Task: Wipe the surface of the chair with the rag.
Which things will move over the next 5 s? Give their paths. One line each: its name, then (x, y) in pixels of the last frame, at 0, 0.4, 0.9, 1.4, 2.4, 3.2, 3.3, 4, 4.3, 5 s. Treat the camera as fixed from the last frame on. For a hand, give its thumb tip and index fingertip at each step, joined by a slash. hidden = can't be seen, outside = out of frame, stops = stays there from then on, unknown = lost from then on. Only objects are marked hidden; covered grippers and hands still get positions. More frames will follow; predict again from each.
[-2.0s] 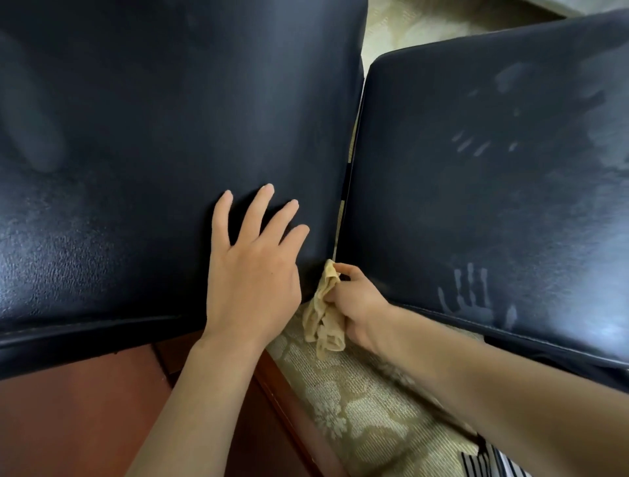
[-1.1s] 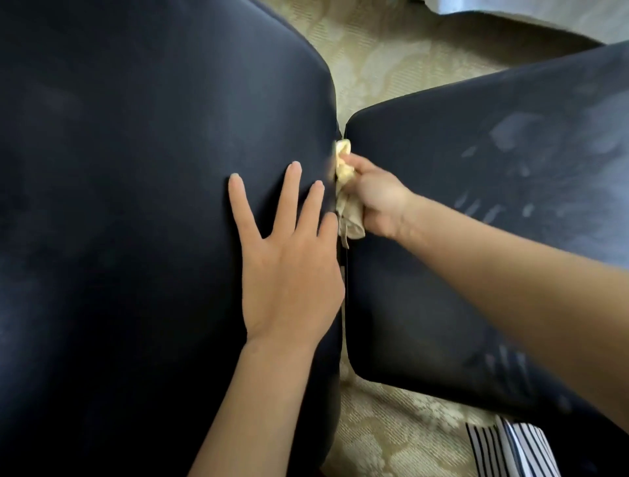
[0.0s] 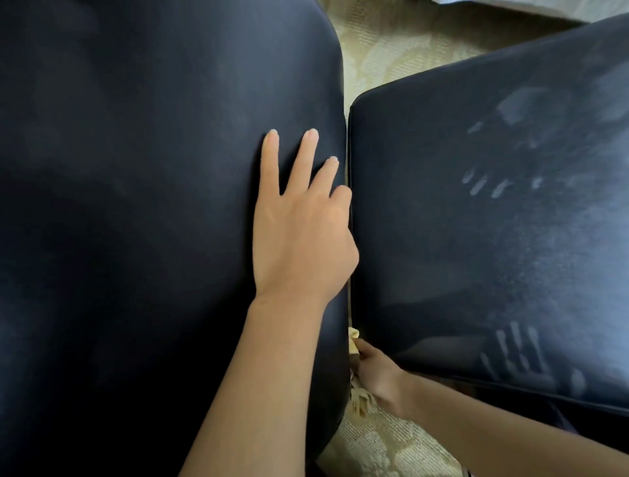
yellow rag: (355, 369) (376, 333) (237, 219) hidden hidden hidden hidden hidden hidden hidden
black leather swivel chair: (226, 216) (189, 206) hidden hidden hidden hidden hidden hidden hidden hidden
left hand: (338, 206)/(337, 185) (354, 269)/(361, 225) unknown
right hand: (355, 358)/(341, 336) (360, 291)/(344, 270) (243, 227)/(240, 148) unknown

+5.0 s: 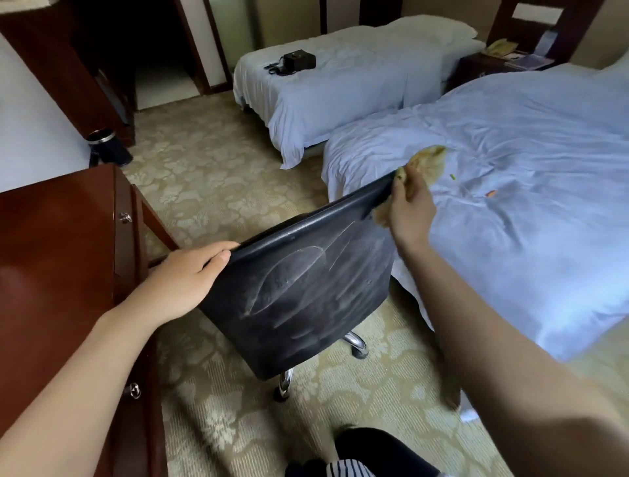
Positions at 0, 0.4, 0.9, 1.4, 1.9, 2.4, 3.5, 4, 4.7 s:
yellow rag: (421, 169) (325, 215) (356, 183) (423, 143) (306, 216) (284, 240) (366, 177) (382, 168) (391, 152)
black leather swivel chair: (310, 285) (300, 290) (310, 281) (316, 272) (294, 293) (301, 299) (340, 269) (394, 245) (415, 202)
left hand: (229, 248)/(243, 240) (245, 246)/(265, 240) (242, 248)/(264, 239) (249, 247)/(270, 234) (236, 251)/(255, 237) (246, 255)/(265, 255) (296, 245)/(301, 250) (333, 215)/(329, 232) (402, 177)/(375, 206)
right hand: (396, 183)/(403, 167) (299, 262)/(294, 232) (354, 215)/(343, 189) (408, 163)/(407, 146) (310, 260)/(286, 228) (311, 262)/(285, 248) (373, 208)/(353, 189) (401, 190)/(375, 174) (404, 149)/(384, 157)

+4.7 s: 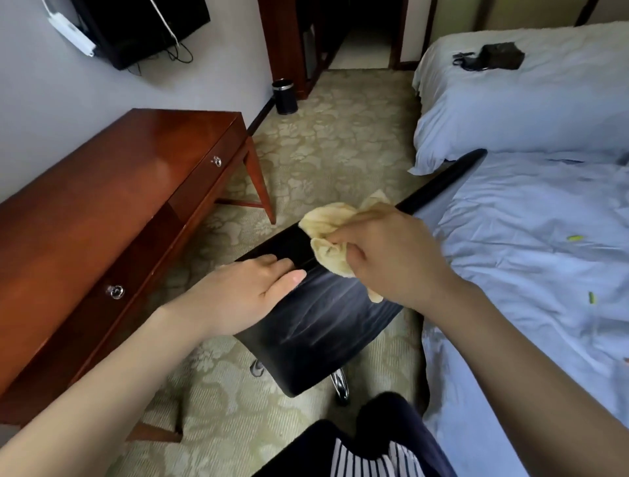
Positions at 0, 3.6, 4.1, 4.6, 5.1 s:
yellow rag: (332, 231) (407, 219) (318, 295) (373, 263) (309, 311)
black leather swivel chair: (324, 310) (427, 284) (416, 284) (411, 291) (414, 292)
left hand: (299, 272)/(292, 282) (325, 300)/(337, 266) (288, 305)/(313, 276) (311, 298)/(317, 276) (295, 315)/(317, 281)
right hand: (350, 236)/(323, 232) (401, 258)/(395, 237) (349, 316)/(314, 313) (398, 250)/(372, 257) (340, 319)/(313, 321)

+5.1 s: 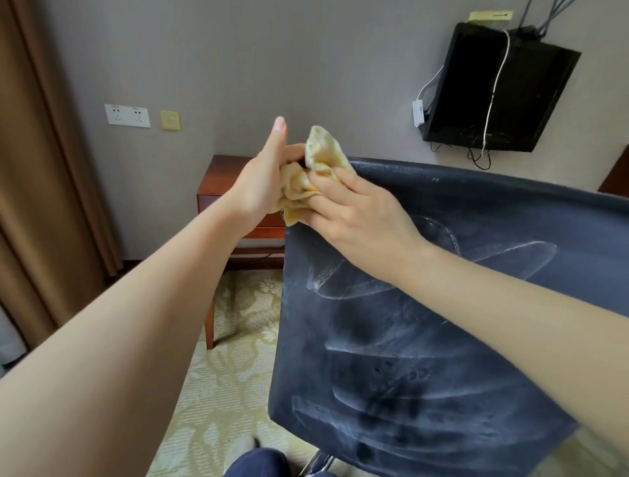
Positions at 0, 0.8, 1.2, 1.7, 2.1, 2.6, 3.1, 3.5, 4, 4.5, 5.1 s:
yellow rag: (307, 174) (521, 286) (386, 209) (475, 228) outside (483, 251) outside (500, 266) (592, 303) outside (417, 320)
black leather swivel chair: (423, 320) (438, 324) (440, 321) (440, 316) (449, 319) (460, 329) (472, 324) (475, 328) (478, 325) (462, 319) (489, 330)
left hand: (287, 121)/(332, 154) (311, 161)/(331, 152) (311, 163)/(330, 153) (312, 163)/(332, 153) (362, 178)/(358, 156) (519, 196)/(516, 170) (521, 197)/(521, 174) (518, 185)/(531, 171) (499, 182)/(504, 166) (497, 186)/(524, 171) (501, 229)/(511, 185)
right hand: (319, 213)/(307, 210) (560, 291)/(507, 281) (408, 230)/(383, 230) (508, 244)/(470, 231) (622, 292)/outside (458, 278)/(448, 250) outside (460, 298)/(467, 258) unknown

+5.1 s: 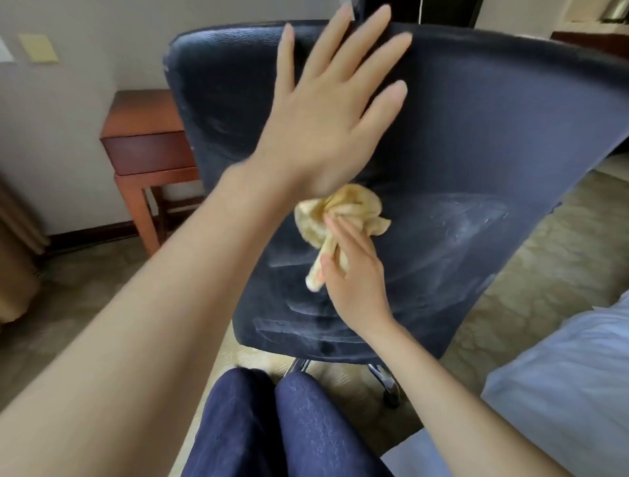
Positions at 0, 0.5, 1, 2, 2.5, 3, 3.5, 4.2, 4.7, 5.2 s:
yellow rag: (340, 216) (281, 297) (278, 296) (285, 230) (224, 69) (290, 245) (242, 126) (283, 261) (250, 132) (320, 259)
black leather swivel chair: (393, 202) (336, 198) (336, 198) (336, 198) (336, 198) (314, 196) (307, 201) (310, 201) (317, 207) (333, 198)
left hand: (385, 83)/(397, 33) (250, 309)/(255, 294) (217, 283)/(229, 288) (227, 250)/(248, 246) (113, 20)/(147, 4) (161, 37)/(196, 30) (151, 42)/(188, 36) (160, 83)/(184, 43) (165, 83)/(182, 36) (166, 80)/(183, 42)
right hand: (328, 250)/(325, 212) (288, 281)/(273, 270) (297, 281)/(286, 272) (293, 240)/(296, 209) (196, 84)/(178, 72) (283, 253)/(281, 265) (196, 139)/(175, 117) (288, 283)/(284, 286) (266, 121)/(245, 116) (326, 266)/(306, 268)

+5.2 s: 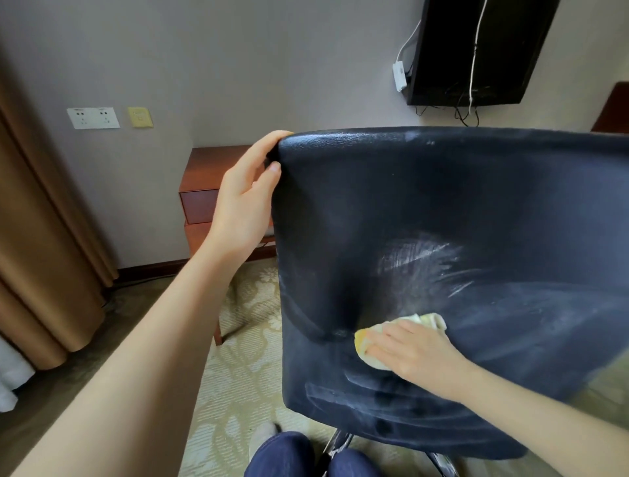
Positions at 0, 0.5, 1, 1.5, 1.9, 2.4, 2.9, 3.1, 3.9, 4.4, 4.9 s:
yellow rag: (393, 334) (413, 226) (399, 322) (470, 271) (437, 270) (477, 328) outside (520, 285) outside (453, 312) (526, 325)
black leather swivel chair: (428, 285) (445, 292) (449, 288) (457, 285) (466, 284) (462, 286) (460, 290) (459, 298) (468, 291) (478, 294) (476, 295)
left hand: (272, 168)/(290, 137) (278, 157)/(293, 134) (273, 155)/(290, 138) (275, 157)/(293, 140) (302, 169)/(289, 133) (520, 223)/(578, 132) (518, 209)/(587, 129) (523, 218)/(586, 132) (524, 218)/(581, 138) (537, 219)/(587, 136) (518, 218)/(586, 138)
right hand: (401, 343)/(377, 342) (431, 214)/(416, 209) (404, 322)/(387, 320) (498, 263)/(479, 252) (458, 264)/(429, 265) (496, 339)/(490, 315) (606, 291)/(622, 299) (478, 285)/(492, 292) outside (442, 317)/(440, 309) (515, 327)/(534, 313)

